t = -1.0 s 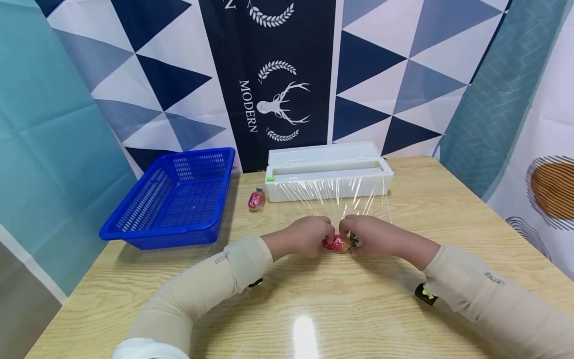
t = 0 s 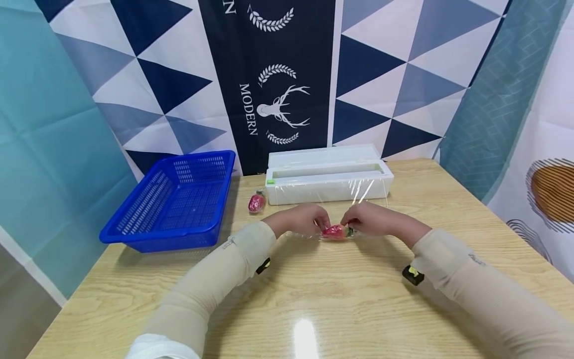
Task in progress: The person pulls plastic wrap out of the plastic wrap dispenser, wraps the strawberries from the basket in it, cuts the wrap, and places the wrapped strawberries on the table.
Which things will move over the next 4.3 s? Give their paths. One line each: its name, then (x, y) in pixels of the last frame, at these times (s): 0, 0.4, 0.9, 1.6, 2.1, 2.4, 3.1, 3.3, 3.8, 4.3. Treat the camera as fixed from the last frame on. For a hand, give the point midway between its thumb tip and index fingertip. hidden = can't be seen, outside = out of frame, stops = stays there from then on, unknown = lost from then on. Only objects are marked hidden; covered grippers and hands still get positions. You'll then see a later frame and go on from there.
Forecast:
clear plastic wrap sheet: (335, 208) (334, 206) (333, 210) (334, 209) (334, 210) (335, 209) (297, 212) stops
left hand: (331, 229) (331, 226) (313, 223) (300, 230) (292, 228) (289, 231) (285, 178) (285, 181) stops
right hand: (356, 226) (356, 221) (380, 214) (394, 224) (398, 223) (407, 218) (342, 193) (321, 183) (282, 180) (284, 184)

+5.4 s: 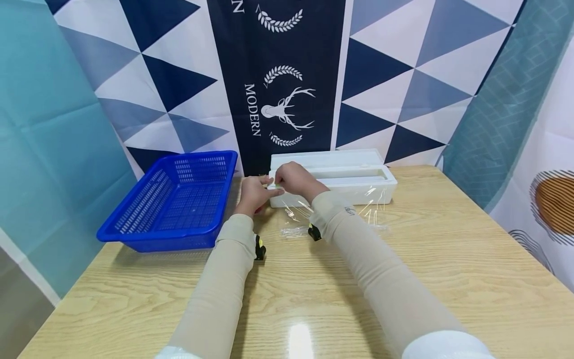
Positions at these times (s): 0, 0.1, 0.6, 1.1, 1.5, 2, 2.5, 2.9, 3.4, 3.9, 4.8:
right hand: (289, 183) (289, 183) (294, 183) (298, 183) (300, 183) (304, 183) (305, 183) (307, 183) (308, 183) (315, 183) (329, 183)

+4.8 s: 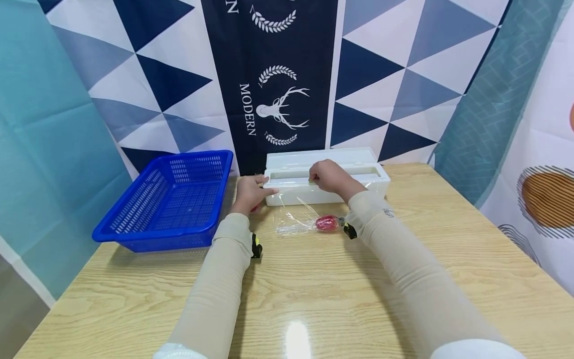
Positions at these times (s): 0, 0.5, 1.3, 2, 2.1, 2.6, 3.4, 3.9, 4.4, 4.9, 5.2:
right hand: (324, 181) (330, 181) (334, 180) (345, 180) (347, 179) (355, 179) (364, 179) (368, 178) (370, 178) (375, 177) (382, 177)

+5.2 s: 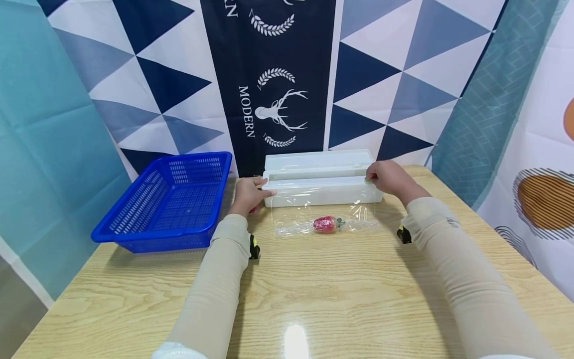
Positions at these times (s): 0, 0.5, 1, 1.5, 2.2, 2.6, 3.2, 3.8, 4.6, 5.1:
red strawberry: (326, 224) (326, 224) (326, 224) (326, 224) (326, 224) (325, 223) (329, 238) (328, 243) (330, 242) (329, 238)
clear plastic wrap sheet: (326, 211) (326, 211) (326, 211) (326, 211) (325, 212) (317, 213) (313, 224) (311, 232) (330, 240) (329, 237)
left hand: (279, 185) (279, 185) (280, 185) (281, 186) (280, 193) (284, 192) (287, 202) (291, 205) (340, 246) (335, 236)
right hand: (380, 179) (387, 179) (396, 179) (385, 182) (383, 187) (340, 223) (343, 241) (341, 247) (346, 243) (346, 235)

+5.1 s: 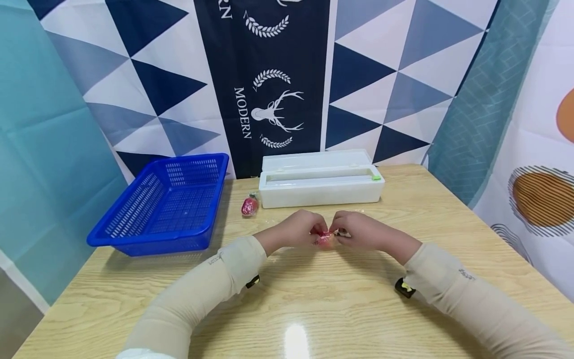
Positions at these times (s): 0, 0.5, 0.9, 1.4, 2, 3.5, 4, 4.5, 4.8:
red strawberry: (326, 238) (324, 235) (324, 233) (325, 237) (322, 230) (318, 225) (319, 225) (322, 223) (318, 215)
clear plastic wrap sheet: (326, 237) (324, 235) (324, 233) (325, 237) (321, 231) (319, 226) (322, 225) (326, 224) (323, 215)
left hand: (331, 236) (331, 234) (330, 236) (329, 236) (324, 230) (291, 232) (320, 221) (332, 226) (326, 216)
right hand: (342, 235) (339, 232) (340, 234) (341, 237) (336, 226) (362, 223) (358, 215) (352, 215) (348, 211)

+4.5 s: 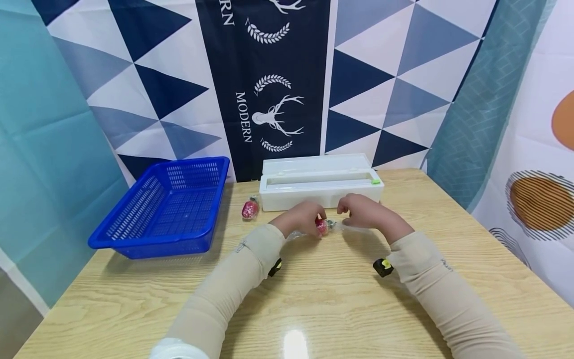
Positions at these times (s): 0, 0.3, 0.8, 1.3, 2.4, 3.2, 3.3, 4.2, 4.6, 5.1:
red strawberry: (322, 225) (318, 218) (315, 197) (316, 194) (317, 188) (318, 196) (317, 198) (312, 197) stops
clear plastic wrap sheet: (326, 226) (323, 218) (320, 195) (321, 191) (321, 186) (322, 194) (320, 196) (314, 197) stops
left hand: (332, 229) (326, 219) (327, 199) (329, 194) (329, 188) (328, 196) (327, 197) (317, 194) (303, 196) (314, 194)
right hand: (351, 218) (347, 214) (343, 189) (344, 184) (329, 193) (332, 198) (333, 197) (333, 194) (335, 192) (329, 194)

